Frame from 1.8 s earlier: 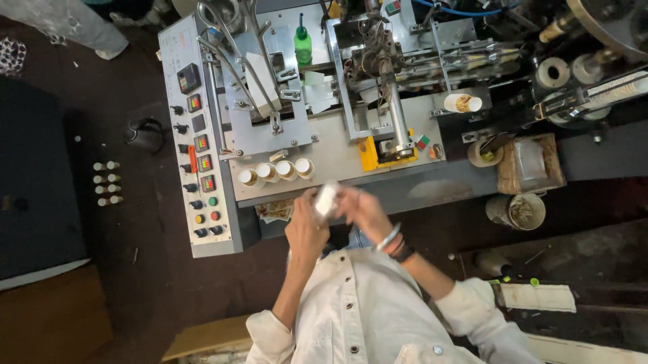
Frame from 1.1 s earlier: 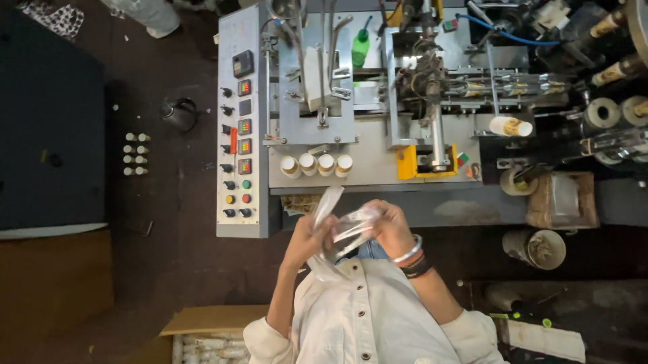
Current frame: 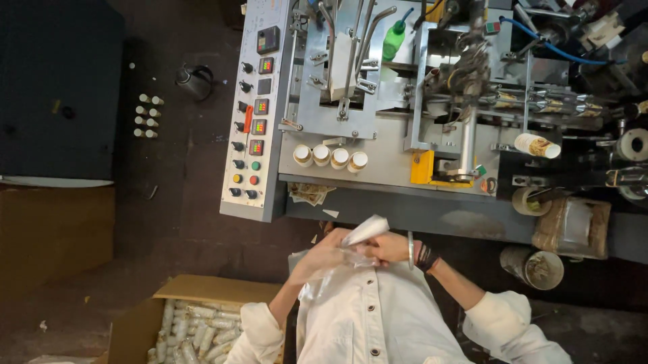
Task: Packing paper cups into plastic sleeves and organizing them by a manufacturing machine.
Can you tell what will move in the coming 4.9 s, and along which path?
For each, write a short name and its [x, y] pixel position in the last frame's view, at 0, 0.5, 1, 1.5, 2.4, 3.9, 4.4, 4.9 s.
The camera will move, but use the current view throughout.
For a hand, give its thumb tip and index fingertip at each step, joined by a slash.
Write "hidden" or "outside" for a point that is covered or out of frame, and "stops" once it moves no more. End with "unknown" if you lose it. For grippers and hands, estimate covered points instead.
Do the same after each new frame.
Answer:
bundle of clear plastic sleeves: [356, 236] [347, 201] [340, 204] [335, 202] [335, 211] [304, 243] [313, 208] [335, 211]
stack of paper cups: [357, 162] [357, 162] [357, 162] [357, 162] [344, 207] hidden hidden hidden
single clear plastic sleeve: [332, 266] [335, 190] [340, 173] [342, 174] [344, 205] hidden hidden hidden
left hand: [354, 258]/[361, 241] [345, 172]/[345, 172] [335, 178]/[335, 181] [335, 179]/[338, 182] [337, 199]/[341, 199] [310, 251]/[295, 222] [325, 218]/[325, 221] [351, 238]/[349, 226]
right hand: [360, 247]/[356, 249] [364, 152]/[361, 148] [360, 159]/[359, 153] [357, 169]/[355, 163] [345, 181]/[348, 178] [308, 245]/[302, 232] [362, 218]/[358, 202] [356, 215]/[357, 209]

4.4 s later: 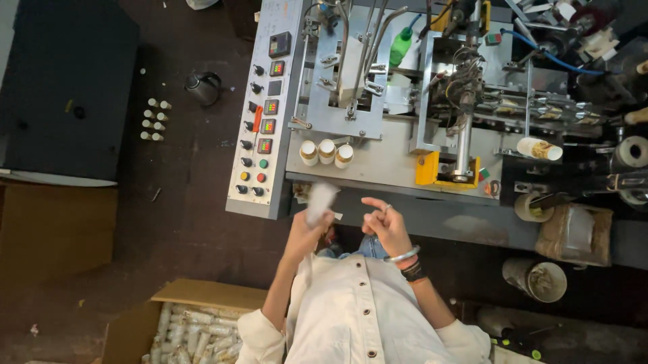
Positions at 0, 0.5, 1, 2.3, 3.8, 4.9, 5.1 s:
bundle of clear plastic sleeves: [318, 207] [339, 211] [344, 205] [315, 195] [294, 245] [263, 321] [267, 300]
stack of paper cups: [344, 156] [344, 156] [344, 156] [344, 156] [299, 275] hidden hidden
single clear plastic sleeve: hidden [361, 215] [362, 239] [340, 211] [305, 279] hidden hidden
bunch of printed paper cup blanks: [303, 192] [303, 192] [303, 192] [303, 192] [303, 192] [311, 208] [312, 206]
left hand: [329, 217]/[329, 220] [354, 237]/[352, 226] [355, 222]/[358, 224] [340, 199]/[341, 199] [306, 251]/[310, 251] [266, 318]/[262, 316] [271, 298]/[265, 298]
right hand: [366, 217]/[362, 202] [360, 214]/[361, 209] [375, 202]/[365, 204] [364, 187]/[359, 186] [319, 238]/[315, 232] [313, 226]/[312, 204] [321, 220]/[316, 208]

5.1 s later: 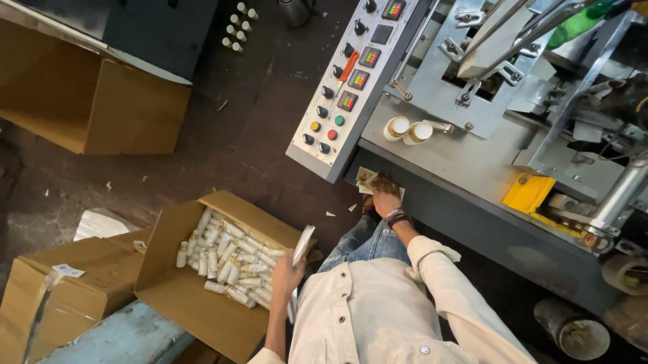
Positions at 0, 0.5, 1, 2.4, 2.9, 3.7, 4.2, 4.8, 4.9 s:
bundle of clear plastic sleeves: [299, 258] [318, 243] [386, 215] [380, 208] [395, 206] [398, 207] [412, 210] [430, 231] [428, 230]
bunch of printed paper cup blanks: [375, 183] [383, 190] [399, 233] [409, 247] [418, 249] [411, 252] [413, 261] [421, 282] [419, 281]
left hand: [303, 258]/[297, 255] [322, 248]/[319, 245] [400, 230]/[390, 198] [402, 229]/[410, 221] [422, 252]/[421, 237] [403, 226]/[413, 221] [414, 237]/[424, 234] [433, 265]/[441, 256] [430, 266]/[438, 256]
right hand: [375, 196]/[374, 182] [390, 198]/[388, 190] [391, 236]/[399, 232] [482, 245]/[462, 229] [428, 246]/[437, 220] [420, 241]/[446, 214] [427, 250]/[441, 220] [437, 251]/[445, 243] [438, 251]/[443, 244]

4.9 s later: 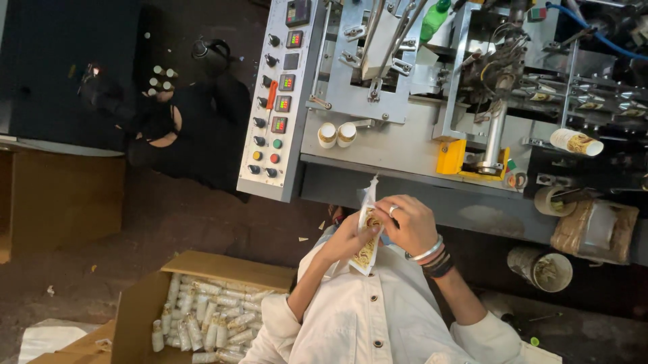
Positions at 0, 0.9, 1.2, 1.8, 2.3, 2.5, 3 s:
bundle of clear plastic sleeves: [368, 200] [361, 200] [353, 197] [304, 196] [260, 226] [248, 249] [271, 227]
bunch of printed paper cup blanks: [368, 240] [361, 245] [360, 246] [343, 225] [349, 201] [333, 189] [313, 174]
left hand: [378, 228]/[383, 220] [371, 223]/[378, 222] [365, 220]/[370, 210] [326, 207]/[323, 199] [277, 222]/[271, 215] [264, 243]/[260, 238] [286, 233]/[276, 221]
right hand: [377, 212]/[380, 204] [384, 215]/[377, 208] [370, 219]/[367, 211] [346, 231]/[344, 215] [348, 207]/[345, 206] [333, 196]/[324, 194] [315, 193]/[307, 202]

